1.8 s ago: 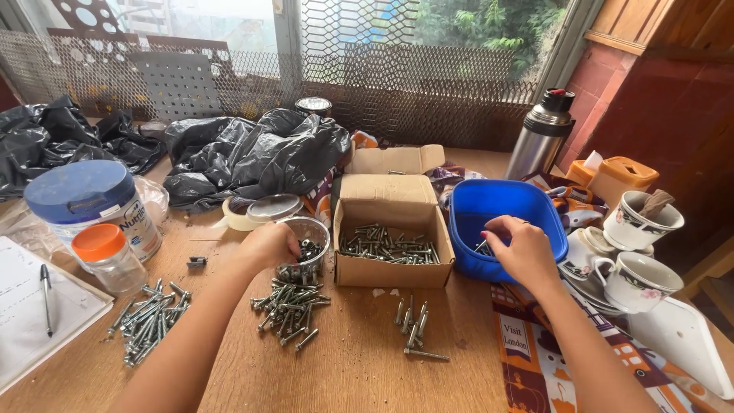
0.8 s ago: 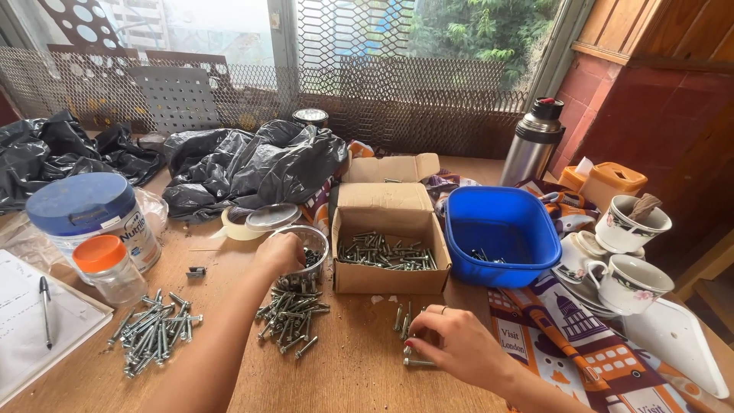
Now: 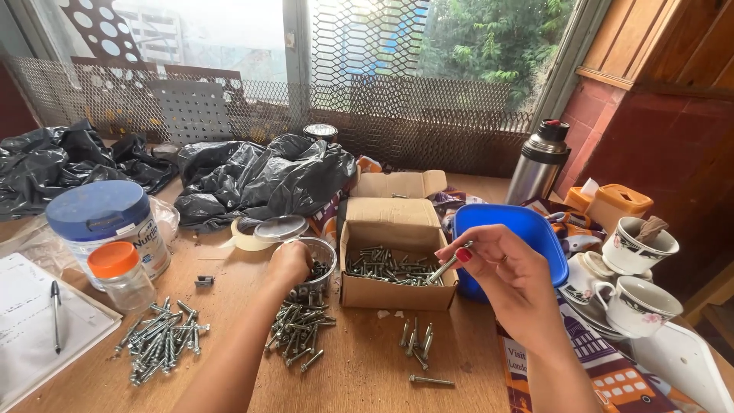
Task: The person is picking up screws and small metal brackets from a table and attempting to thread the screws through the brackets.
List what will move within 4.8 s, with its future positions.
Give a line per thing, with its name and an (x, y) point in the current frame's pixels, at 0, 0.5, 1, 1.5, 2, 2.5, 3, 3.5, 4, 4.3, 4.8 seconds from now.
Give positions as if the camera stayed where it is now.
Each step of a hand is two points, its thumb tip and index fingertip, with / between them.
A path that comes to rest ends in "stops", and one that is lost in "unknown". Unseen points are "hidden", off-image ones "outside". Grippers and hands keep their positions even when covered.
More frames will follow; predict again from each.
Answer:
silver hex-head bolt: (448, 264) (446, 268) (403, 259) (410, 270) (411, 270) (419, 285) (424, 275) (425, 278) (421, 271) (426, 279) (420, 270)
small dark metal nut: hidden (347, 236) (381, 251) (396, 267) (395, 267) (400, 284) (389, 274) (392, 278) (390, 277) (394, 281) (390, 275)
left hand: (300, 269)/(311, 268) (361, 256)/(355, 227) (384, 266)/(382, 246) (392, 280)/(394, 267) (389, 284)/(397, 259) (400, 297)/(402, 279) (389, 287)/(394, 266) (396, 293)/(398, 274) (393, 291)/(394, 270) (397, 295)/(400, 276) (394, 289)/(394, 269)
right hand: (463, 254)/(455, 248) (461, 242)/(447, 235) (419, 278)/(410, 264) (435, 283)/(416, 267) (440, 280)/(421, 266) (449, 286)/(430, 261) (453, 283)/(443, 275) (453, 271)/(439, 280) (448, 269)/(437, 274) (452, 263)/(465, 314) (442, 274)/(436, 266)

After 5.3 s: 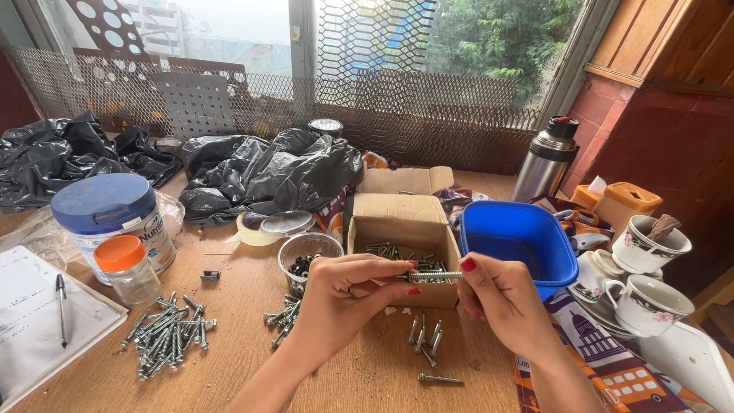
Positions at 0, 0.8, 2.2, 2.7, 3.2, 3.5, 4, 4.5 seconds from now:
right hand: (467, 261)/(474, 306) (463, 264)/(470, 299) (447, 280)/(446, 265) (457, 263)/(470, 307) (449, 278)/(448, 263) (453, 269)/(452, 297) (443, 280)/(447, 264) (452, 268)/(452, 301)

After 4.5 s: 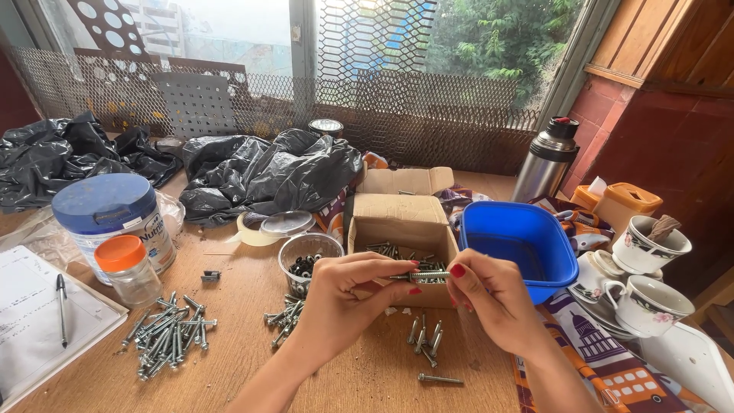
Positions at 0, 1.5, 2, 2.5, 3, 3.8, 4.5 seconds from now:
right hand: (454, 268)/(454, 301) (441, 275)/(440, 264) (454, 264)/(465, 308) (443, 279)/(442, 264) (446, 275)/(440, 267) (444, 282)/(440, 270) (439, 282)/(440, 262)

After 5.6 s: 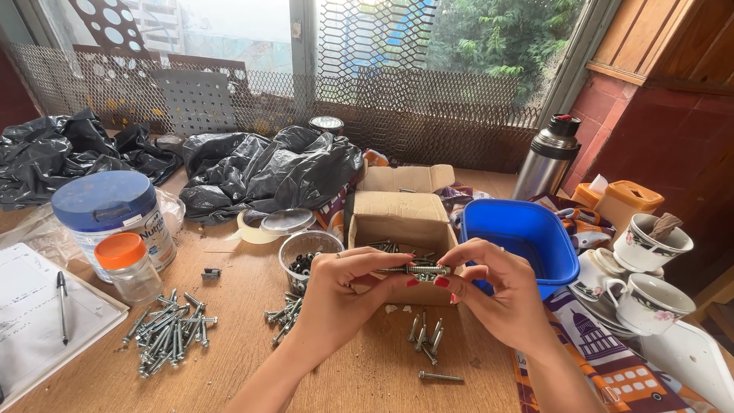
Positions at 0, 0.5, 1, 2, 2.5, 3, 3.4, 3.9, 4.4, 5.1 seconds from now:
silver hex-head bolt: (419, 270) (422, 277) (417, 270) (415, 275) (420, 281) (409, 253) (419, 258) (419, 261) (415, 260) (412, 262)
small dark metal nut: (408, 270) (416, 278) (412, 270) (414, 273) (416, 283) (407, 265) (417, 268) (418, 273) (415, 268) (413, 269)
left hand: (408, 281)/(413, 262) (419, 290)/(422, 271) (412, 284)/(415, 264) (414, 286)/(419, 267) (419, 297)/(424, 276) (402, 271)/(413, 250) (413, 273)/(429, 263) (417, 277)/(427, 262) (410, 273)/(418, 256) (408, 272)/(425, 259)
right hand: (441, 280)/(441, 265) (454, 267)/(466, 311) (440, 278)/(439, 264) (439, 281)/(434, 274) (448, 267)/(456, 311) (429, 282)/(407, 271) (411, 290)/(398, 277) (408, 293)/(404, 287) (412, 288)/(395, 266) (416, 288)/(401, 263)

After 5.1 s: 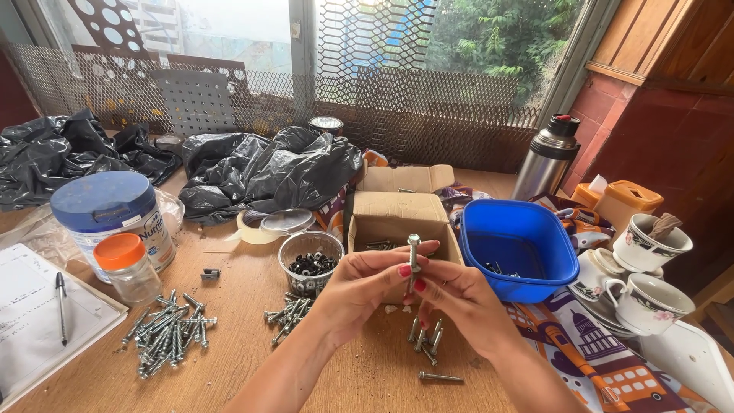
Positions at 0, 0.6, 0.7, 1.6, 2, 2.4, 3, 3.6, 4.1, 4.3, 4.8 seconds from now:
left hand: (408, 271)/(425, 259) (411, 274)/(426, 263) (410, 272)/(427, 263) (409, 270)/(420, 257) (409, 274)/(425, 261) (411, 273)/(423, 261) (414, 280)/(427, 272) (409, 278)/(422, 267) (412, 283)/(420, 275) (412, 281)/(416, 263) (406, 282)/(416, 269)
right hand: (416, 287)/(401, 262) (406, 292)/(405, 281) (407, 292)/(400, 278) (413, 286)/(396, 263) (408, 289)/(401, 276) (409, 291)/(397, 271) (402, 299)/(409, 276) (415, 290)/(402, 271) (400, 304)/(399, 267) (402, 296)/(405, 275) (409, 298)/(400, 274)

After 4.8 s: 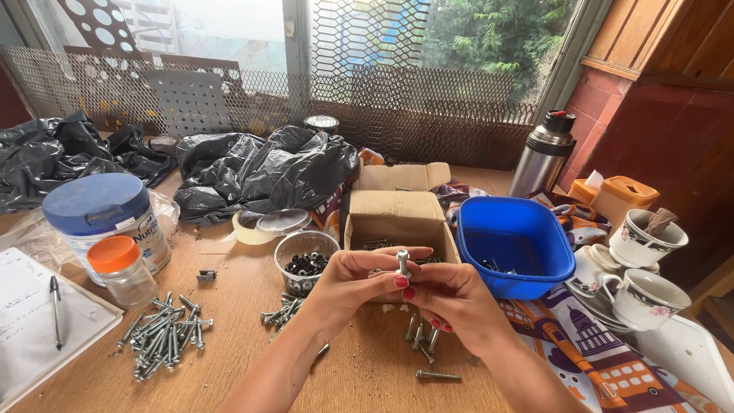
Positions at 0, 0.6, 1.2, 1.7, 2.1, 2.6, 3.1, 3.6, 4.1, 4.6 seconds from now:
right hand: (405, 296)/(396, 272) (407, 290)/(387, 274) (398, 301)/(392, 284) (400, 294)/(383, 284) (391, 307)/(390, 282) (401, 294)/(389, 282) (401, 295)/(386, 281) (391, 305)/(415, 294) (401, 297)/(386, 282) (391, 306)/(387, 276)

